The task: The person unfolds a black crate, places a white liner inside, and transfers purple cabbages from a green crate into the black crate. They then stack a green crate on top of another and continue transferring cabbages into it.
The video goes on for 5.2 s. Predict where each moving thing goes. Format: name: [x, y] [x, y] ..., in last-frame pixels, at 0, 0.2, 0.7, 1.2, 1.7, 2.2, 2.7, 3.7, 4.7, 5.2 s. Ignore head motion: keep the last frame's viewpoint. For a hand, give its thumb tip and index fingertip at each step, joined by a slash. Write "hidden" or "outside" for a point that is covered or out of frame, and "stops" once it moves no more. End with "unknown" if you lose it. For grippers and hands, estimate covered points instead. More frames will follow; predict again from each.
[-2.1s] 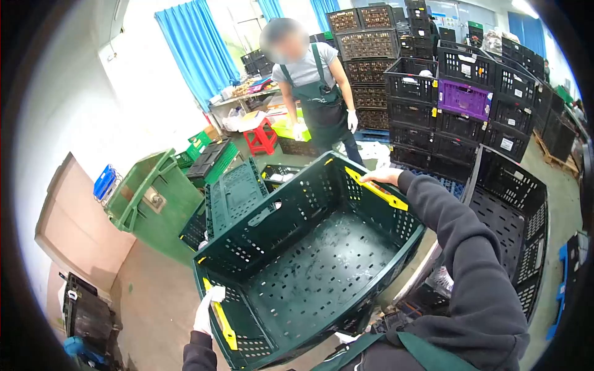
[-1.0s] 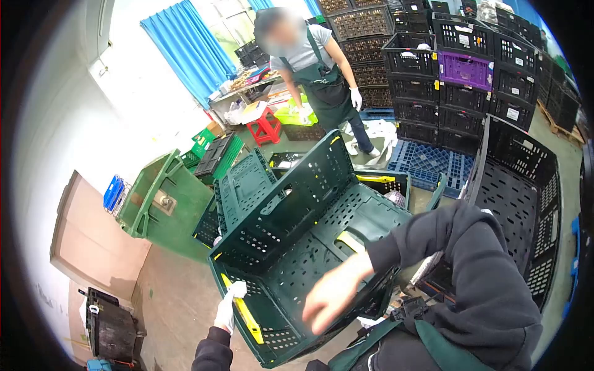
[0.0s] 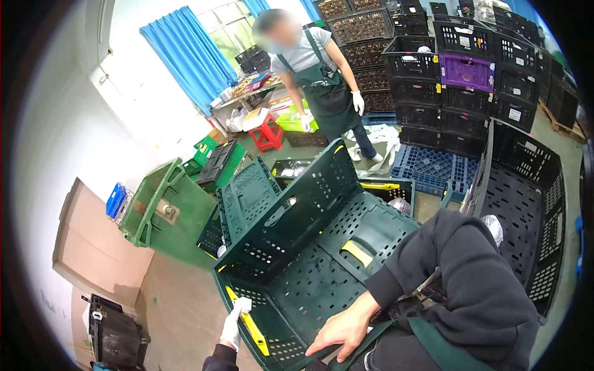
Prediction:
dark green folding crate: [311, 264] [312, 261] [321, 253] [329, 251] [331, 254] [309, 274] [320, 296] [339, 276] [331, 272] [335, 271]
left hand: [242, 304]/[246, 306] [241, 303]/[245, 308] [279, 285]/[278, 286] [328, 303]/[333, 298] [286, 297]/[286, 283] [280, 349]/[277, 343] [299, 343]/[295, 336] [289, 328]/[299, 325] [290, 320]/[298, 321] [291, 321]/[298, 321]
right hand: [343, 360]/[307, 353] [344, 358]/[314, 353] [334, 359]/[319, 351] [319, 353]/[319, 347] [316, 332]/[300, 323] [272, 223]/[265, 208] [294, 247]/[295, 233] [386, 274]/[390, 266] [393, 204]/[405, 202] [388, 204]/[402, 213]

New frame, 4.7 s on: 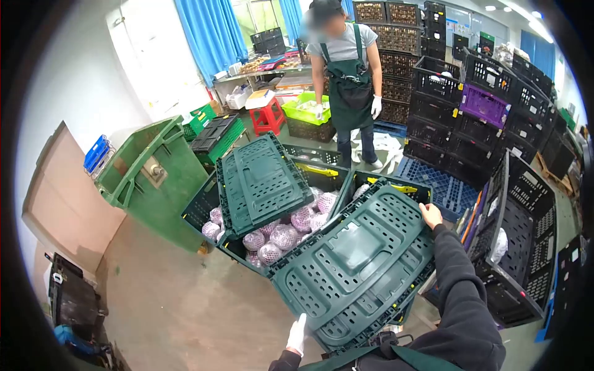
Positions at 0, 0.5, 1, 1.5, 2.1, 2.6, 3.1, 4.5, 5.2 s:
dark green folding crate: [353, 264] [355, 265] [330, 270] [289, 271] [289, 230] [266, 194] [263, 181] [247, 196] [265, 205]
dark green folding crate: [262, 183] [262, 183] [262, 183] [262, 183] [262, 183] hidden hidden [229, 225] hidden
left hand: [303, 316]/[308, 317] [301, 317]/[305, 318] [259, 308]/[264, 306] [210, 263]/[220, 263] [233, 194]/[239, 201] [224, 163]/[221, 160] [225, 178]/[234, 180] [193, 206]/[195, 207] [216, 191]/[222, 196]
right hand: [419, 205]/[427, 205] [414, 204]/[421, 215] [423, 205]/[422, 215] [410, 253]/[404, 258] [384, 266]/[381, 264] [322, 250]/[323, 250] [284, 215]/[287, 217] [301, 218]/[310, 222] [306, 222]/[309, 227]

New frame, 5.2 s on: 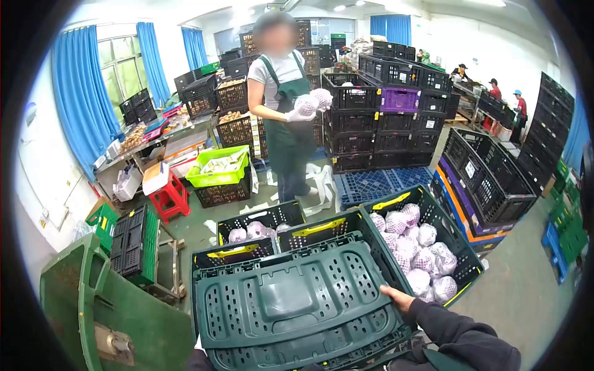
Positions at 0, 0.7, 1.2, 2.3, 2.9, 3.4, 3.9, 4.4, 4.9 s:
dark green folding crate: [295, 306] [272, 326] [254, 337] [262, 345] stops
purple cabbage in white netting: hidden hidden hidden [452, 288] [452, 288] [452, 288] [452, 288] [452, 288] [436, 293]
left hand: [207, 326]/[218, 327] [181, 362]/[190, 364] [166, 359]/[162, 356] [395, 323]/[393, 315] [420, 310]/[417, 303] [430, 311]/[426, 305] [481, 304]/[473, 300] [449, 297]/[437, 296] [413, 286]/[394, 291]
right hand: [381, 287]/[373, 289] [358, 293]/[349, 300] [325, 321]/[331, 308] unknown

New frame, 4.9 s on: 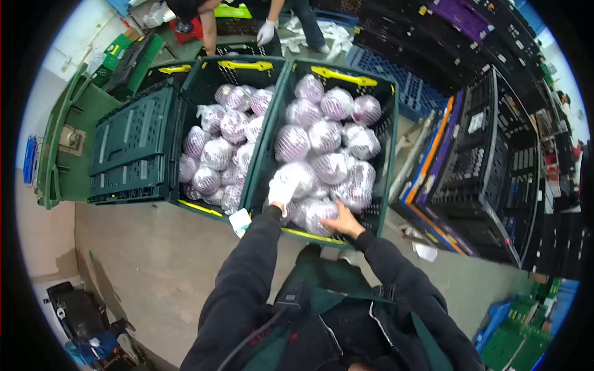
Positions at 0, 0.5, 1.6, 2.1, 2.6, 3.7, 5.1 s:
purple cabbage in white netting: [295, 179] [297, 180] [393, 110] [533, 170] [502, 193] hidden hidden
purple cabbage in white netting: [318, 216] [321, 217] [449, 184] [536, 211] [500, 223] hidden hidden
purple cabbage in white netting: [330, 168] [330, 168] [330, 168] [330, 168] [330, 168] [330, 168] [328, 150]
left hand: [298, 182]/[281, 173] [285, 166]/[286, 174] [361, 61]/[390, 69] [534, 142]/[533, 146] [506, 192]/[503, 182] [301, 186]/[301, 181] [280, 140]/[293, 137]
right hand: [322, 222]/[337, 201] [320, 220]/[330, 203] [446, 189]/[440, 152] [528, 213]/[522, 190] [493, 226]/[491, 214] [389, 168]/[380, 133] [337, 147]/[339, 139]

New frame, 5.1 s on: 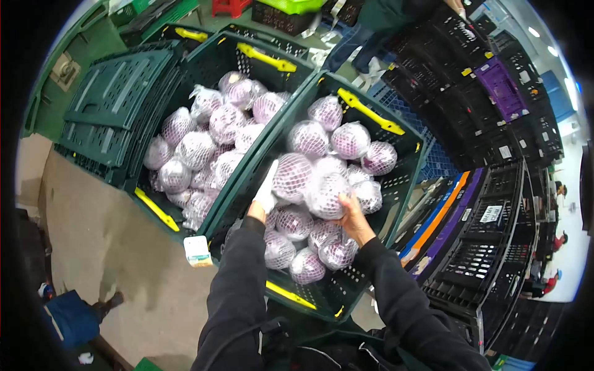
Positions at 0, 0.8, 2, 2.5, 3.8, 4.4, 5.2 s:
purple cabbage in white netting: [292, 176] [463, 153] [512, 201] stops
purple cabbage in white netting: [327, 194] [518, 262] [500, 243] stops
purple cabbage in white netting: [308, 139] [308, 139] [308, 139] [308, 139] [305, 143] [514, 173] [521, 228]
purple cabbage in white netting: [330, 167] [330, 167] [330, 167] [330, 167] [334, 178] [554, 258] [502, 242]
left hand: [275, 162]/[291, 163] [515, 178]/[501, 149] [528, 260]/[531, 243] [320, 213]/[322, 211] [291, 150]/[297, 143] [509, 185]/[494, 138] [522, 238]/[518, 221]
right hand: [341, 196]/[343, 184] [531, 290]/[530, 231] [502, 263]/[502, 252] [416, 167]/[412, 140] [348, 179]/[351, 166] [560, 281]/[555, 238] [511, 238]/[511, 236]

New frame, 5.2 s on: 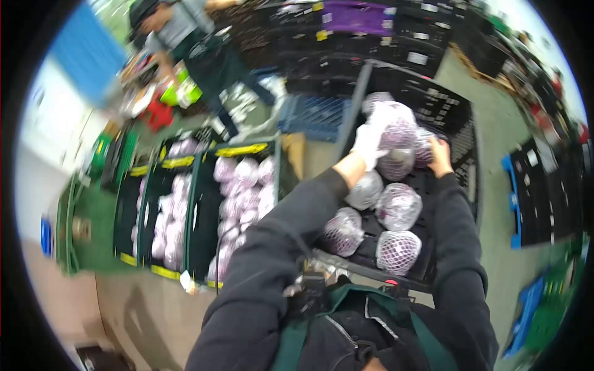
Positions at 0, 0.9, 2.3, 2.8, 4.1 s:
purple cabbage in white netting: [394, 125] hidden hidden hidden [423, 139]
purple cabbage in white netting: [245, 174] [245, 174] [220, 200] [209, 238] [387, 177]
purple cabbage in white netting: [226, 169] [226, 169] [225, 168] [228, 168] [428, 177]
left hand: [392, 136]/[384, 123] [203, 227]/[210, 226] [204, 205]/[208, 198] [191, 240]/[200, 231] [375, 157]/[401, 159]
right hand: [429, 136]/[433, 133] [216, 179]/[228, 164] [226, 165]/[236, 160] [227, 160]/[231, 163] [448, 164]/[428, 163]

